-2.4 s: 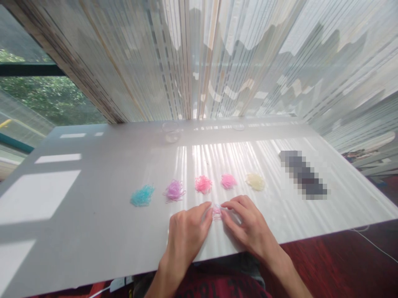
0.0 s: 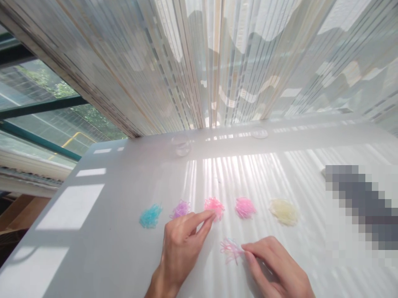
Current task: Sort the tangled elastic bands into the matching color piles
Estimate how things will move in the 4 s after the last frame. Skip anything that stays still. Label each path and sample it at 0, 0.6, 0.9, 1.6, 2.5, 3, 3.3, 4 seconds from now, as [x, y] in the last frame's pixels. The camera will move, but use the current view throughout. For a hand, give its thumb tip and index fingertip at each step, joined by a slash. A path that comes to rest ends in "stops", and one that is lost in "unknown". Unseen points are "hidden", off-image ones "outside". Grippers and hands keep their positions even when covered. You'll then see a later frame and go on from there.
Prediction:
left hand: [211, 217]/[215, 216] [236, 209]/[240, 209] [233, 211]/[239, 212] [221, 249]/[223, 241] [214, 247]/[217, 245] [140, 227]/[142, 224] [135, 224]/[137, 217] [231, 258]/[234, 250]

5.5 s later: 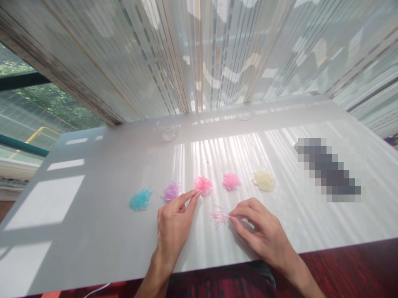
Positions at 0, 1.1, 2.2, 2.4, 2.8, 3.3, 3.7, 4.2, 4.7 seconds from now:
left hand: [194, 195]/[196, 193] [221, 186]/[225, 184] [158, 204]/[161, 198] [156, 204]/[157, 198] [154, 187]/[162, 186] [154, 187]/[158, 192] [197, 177]/[199, 177] [227, 178]/[226, 178] [212, 182]/[213, 175]
right hand: [235, 217]/[230, 219] [245, 209]/[241, 212] [236, 209]/[235, 212] [236, 209]/[235, 212] [236, 209]/[235, 212] [236, 208]/[234, 211] [246, 207]/[243, 212] [252, 208]/[249, 213] [239, 195]/[228, 179]

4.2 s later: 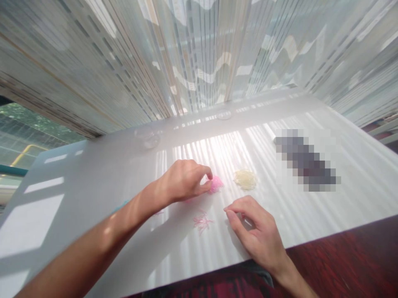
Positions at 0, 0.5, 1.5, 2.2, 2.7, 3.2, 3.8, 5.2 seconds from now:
left hand: [207, 182]/[207, 182] [190, 189]/[193, 181] [191, 220]/[194, 218] [187, 224]/[193, 221] [191, 226]/[196, 221] [191, 224]/[196, 222] [191, 215]/[198, 212] [191, 222]/[194, 219]
right hand: [230, 211]/[227, 216] [218, 199]/[206, 184] [210, 230]/[203, 223] [208, 220]/[204, 221] [222, 192]/[218, 192] [225, 198]/[223, 196] [223, 205]/[217, 198] [224, 201]/[220, 200]

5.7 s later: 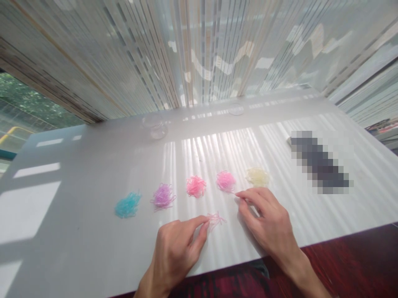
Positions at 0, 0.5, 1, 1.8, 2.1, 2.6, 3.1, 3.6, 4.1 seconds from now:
left hand: [204, 223]/[207, 221] [203, 224]/[205, 216] [205, 217]/[208, 218] [206, 226]/[207, 226] [204, 225]/[205, 223] [185, 192]/[186, 191] [187, 195]/[190, 193] [186, 194]/[189, 190] [203, 226]/[207, 220]
right hand: [243, 198]/[237, 197] [241, 208]/[231, 202] [223, 221]/[218, 215] [221, 224]/[215, 225] [219, 222]/[215, 223] [228, 215]/[223, 213] [228, 215]/[223, 215] [227, 215]/[222, 215] [226, 218]/[220, 217]

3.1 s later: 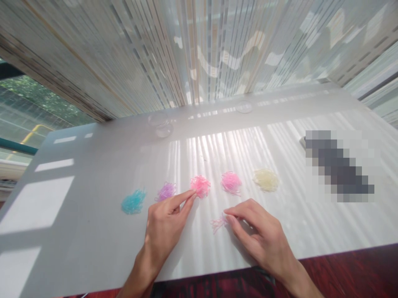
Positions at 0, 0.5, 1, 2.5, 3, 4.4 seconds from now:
small tangle of pink and purple elastic bands: [220, 222] [220, 221] [218, 222] [220, 224] [222, 223] [213, 234]
left hand: [190, 194]/[193, 192] [189, 193]/[192, 189] [206, 227]/[210, 220] [191, 203]/[191, 204] [216, 236]/[215, 224] [185, 222]/[189, 218]
right hand: [232, 217]/[226, 217] [231, 217]/[226, 217] [230, 220]/[223, 219] [236, 227]/[231, 229] [229, 225]/[229, 232] [226, 227]/[222, 223]

